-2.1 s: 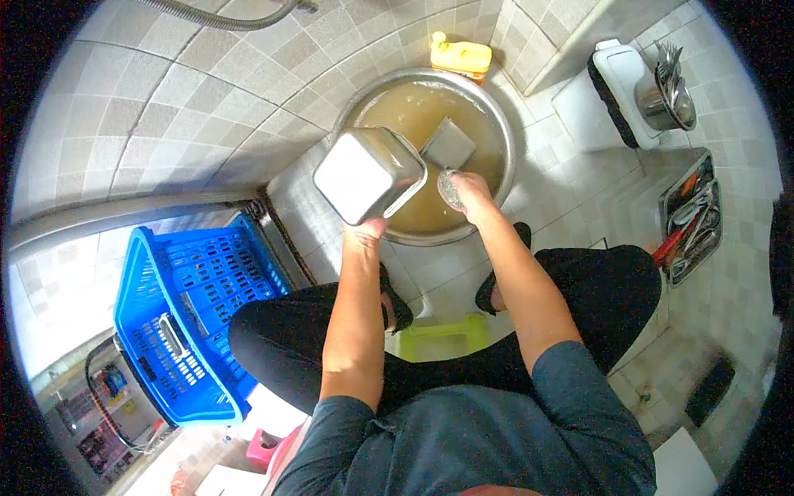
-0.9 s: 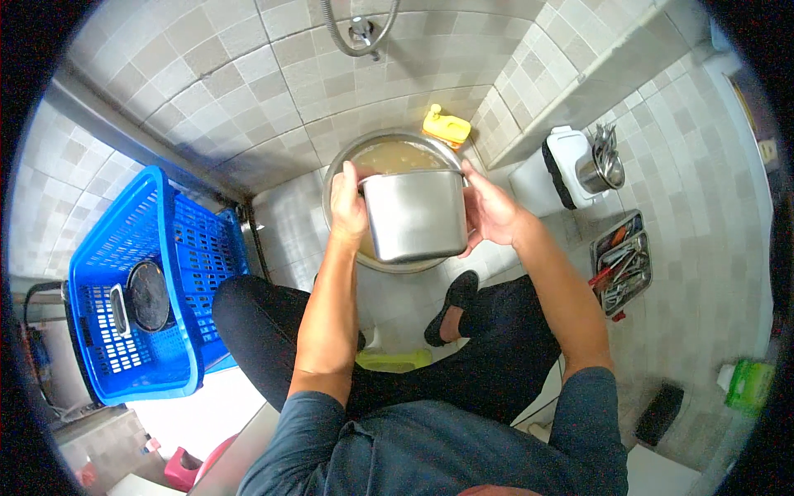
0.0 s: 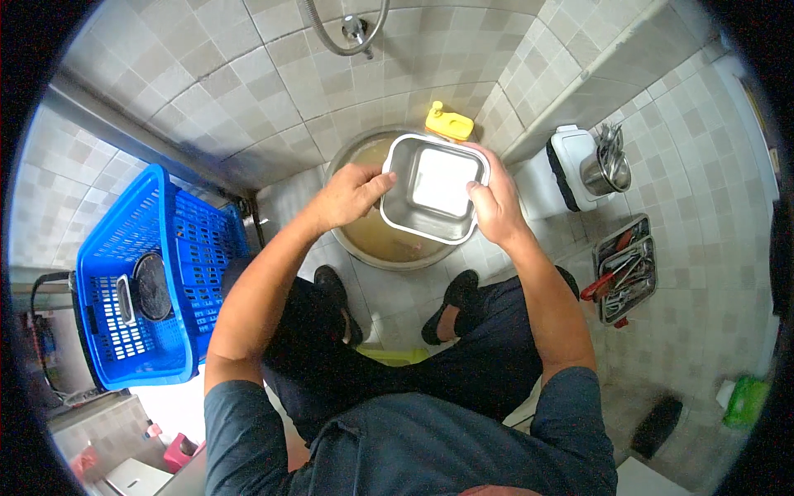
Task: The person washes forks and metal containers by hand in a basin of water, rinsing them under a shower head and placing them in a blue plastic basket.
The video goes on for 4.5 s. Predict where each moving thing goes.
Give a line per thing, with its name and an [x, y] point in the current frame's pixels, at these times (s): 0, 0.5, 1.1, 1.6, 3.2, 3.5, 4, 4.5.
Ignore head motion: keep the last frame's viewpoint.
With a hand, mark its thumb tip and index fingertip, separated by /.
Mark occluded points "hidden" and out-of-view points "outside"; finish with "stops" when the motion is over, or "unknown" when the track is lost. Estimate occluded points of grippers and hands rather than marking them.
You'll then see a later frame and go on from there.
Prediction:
square stainless steel container: [433, 188] [420, 172] [387, 104] [408, 96] [423, 110] [420, 112] [415, 102] [390, 93]
left hand: [394, 176]/[385, 189] [377, 175]/[371, 178] [348, 135]/[344, 118] [362, 131]/[359, 108] [379, 131]/[385, 112] [377, 135]/[383, 115] [378, 134]/[383, 125] [363, 129]/[369, 126]
right hand: [476, 184]/[469, 146] [454, 178]/[463, 129] [444, 174]/[452, 161] [457, 151]/[462, 140] [479, 152]/[483, 139] [478, 150]/[479, 138] [473, 147]/[474, 140] [439, 187]/[449, 171]

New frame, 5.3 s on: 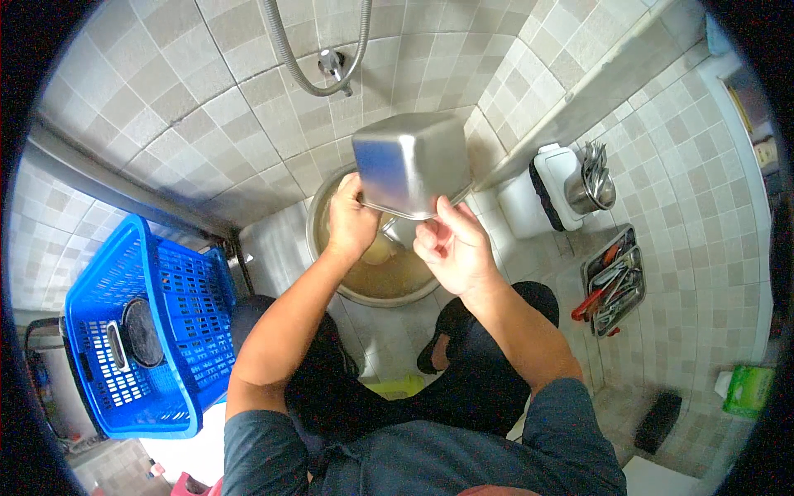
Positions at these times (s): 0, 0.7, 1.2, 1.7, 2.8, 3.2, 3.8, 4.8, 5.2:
square stainless steel container: [412, 164] [445, 171] [424, 199] [411, 223] [432, 183] [403, 216] [414, 218] [394, 195] [387, 201]
left hand: [373, 195]/[377, 180] [331, 186]/[322, 172] [324, 183]/[317, 170] [297, 182]/[292, 173] [314, 185]/[310, 180] [333, 191]/[329, 185] [335, 193]/[330, 185] [380, 233]/[385, 225] [371, 228]/[375, 221]
right hand: [450, 196]/[434, 196] [490, 198]/[473, 200] [473, 202]/[456, 205] [434, 211]/[421, 218] [414, 205]/[415, 200] [400, 230]/[400, 227] [418, 229]/[415, 225] [414, 231]/[420, 215] [607, 189]/[601, 198]

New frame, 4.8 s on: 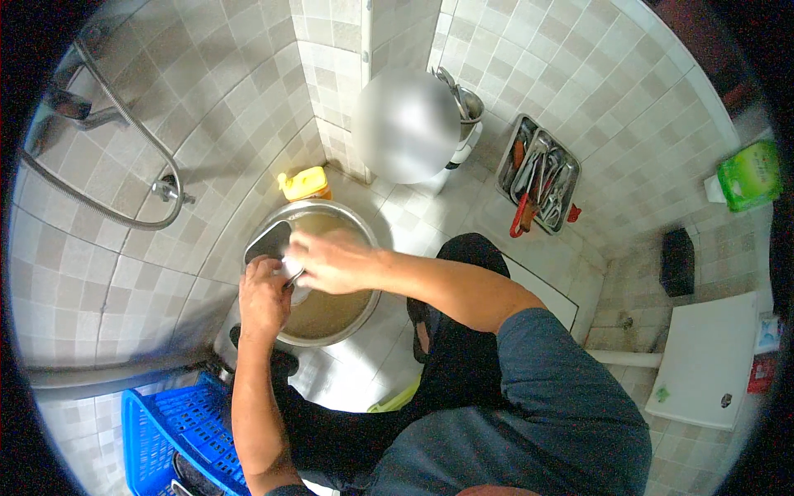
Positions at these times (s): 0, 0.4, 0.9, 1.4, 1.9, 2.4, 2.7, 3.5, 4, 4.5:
square stainless steel container: [273, 254] [275, 261] [269, 263] [275, 263] [279, 270] [288, 268] [288, 271] [282, 266] [315, 227] [458, 125]
round steel pot of forks: [464, 108] [469, 105] [461, 108] [455, 109] [442, 91] [439, 90] [434, 81] [428, 89] stops
left hand: [288, 288]/[287, 280] [277, 290]/[275, 283] [275, 291]/[274, 282] [278, 294]/[277, 287] [281, 297]/[279, 292] [290, 298]/[289, 292] [289, 300]/[288, 294] [289, 300]/[288, 292] [321, 270]/[318, 253] [297, 277]/[289, 254]
right hand: [302, 273]/[299, 257] [468, 103]/[470, 115] [470, 119]/[463, 125] [472, 118]/[465, 121] [453, 97]/[446, 98] [446, 91]/[440, 94] [435, 91]/[425, 95] [331, 166]/[341, 184] [344, 220]/[354, 231] [478, 133]/[481, 145]

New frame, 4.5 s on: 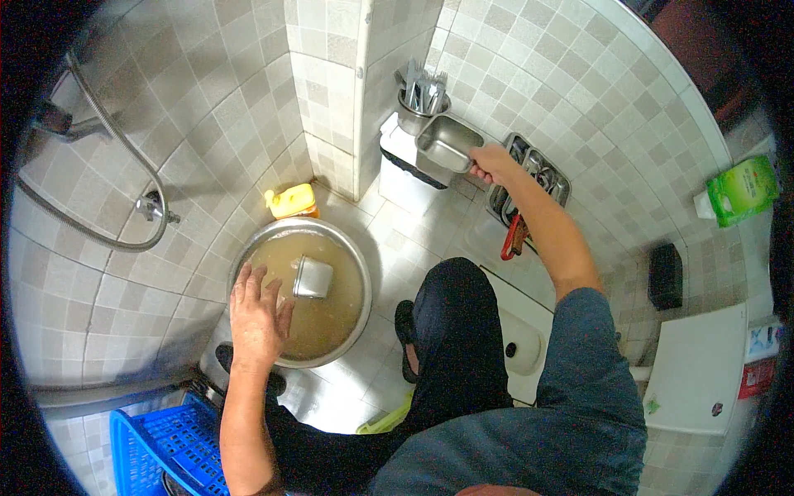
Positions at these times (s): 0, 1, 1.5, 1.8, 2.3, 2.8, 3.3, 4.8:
left hand: [285, 305]/[277, 280] [285, 306]/[278, 287] [281, 326]/[271, 303] [289, 355]/[277, 338] [307, 319]/[297, 315] [310, 297]/[310, 295] [322, 297]/[315, 295] [316, 298]/[312, 302]
right hand: [469, 154]/[472, 167] [474, 147]/[476, 159] [455, 164]/[458, 174] [364, 249]/[372, 251] [329, 315]/[336, 313] [319, 282]/[338, 271] [308, 292]/[331, 262] [307, 296]/[319, 267]

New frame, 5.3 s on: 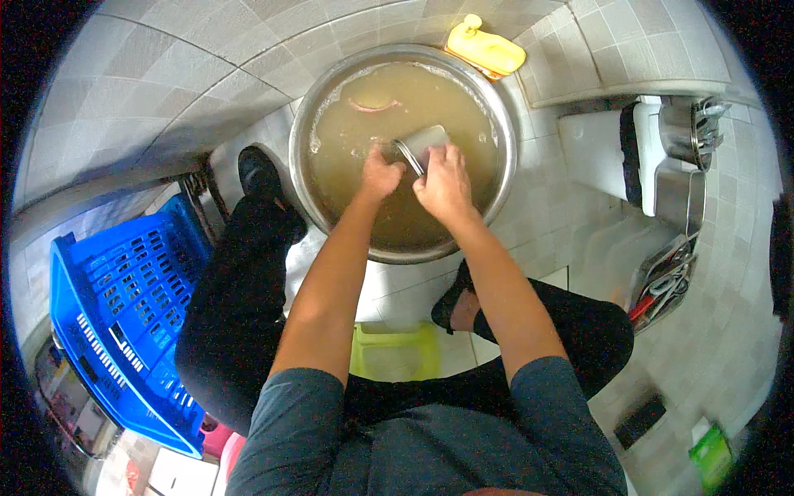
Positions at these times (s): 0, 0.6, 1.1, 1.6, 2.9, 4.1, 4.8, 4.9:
square stainless steel container: [422, 149] [423, 143] [421, 160] [423, 166] [412, 181] [418, 183] [381, 213] [384, 210]
square stainless steel container: [408, 156] [422, 145] [425, 158] [426, 164] [412, 170] [422, 156] [449, 138] [459, 148]
left hand: [399, 164]/[386, 145] [385, 157]/[377, 149] [390, 160]/[380, 158] [392, 158]/[383, 161] [371, 163]/[366, 162] [376, 142]/[367, 139] [391, 107]/[389, 105] [394, 110]/[394, 111]
right hand: [424, 178]/[435, 151] [443, 165]/[451, 156] [460, 154]/[468, 147] [456, 162]/[465, 155] [442, 168]/[452, 160] [457, 154]/[464, 147] [504, 139]/[506, 129] [513, 144]/[517, 137]

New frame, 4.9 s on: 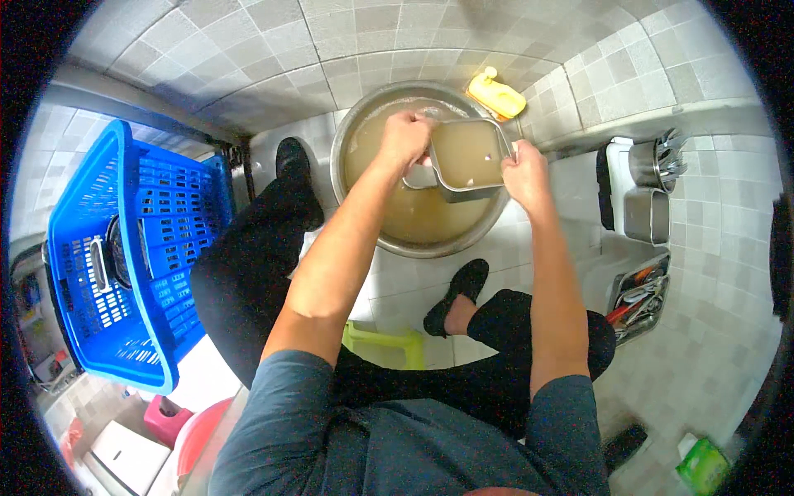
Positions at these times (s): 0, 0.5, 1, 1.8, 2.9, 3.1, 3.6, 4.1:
steel wool scrubber: hidden hidden hidden hidden hidden [452, 158] [427, 208] hidden
square stainless steel container: [423, 169] [411, 154] [404, 149] [385, 132] [404, 110] stops
square stainless steel container: [470, 157] [479, 178] [490, 169] [462, 186] [427, 211] [430, 209] [433, 199] [429, 202]
left hand: [429, 122]/[427, 124] [402, 174]/[391, 169] [397, 175]/[393, 176] [383, 169]/[372, 168] [404, 208]/[398, 208] [407, 204]/[403, 202] [407, 190]/[403, 183] [407, 192]/[406, 182]
right hand: [510, 159]/[513, 155] [512, 176]/[518, 171] [516, 154]/[520, 154] [483, 178]/[485, 171] [443, 137]/[442, 126] [453, 161]/[453, 157] [429, 214]/[420, 207] [425, 245]/[431, 234]

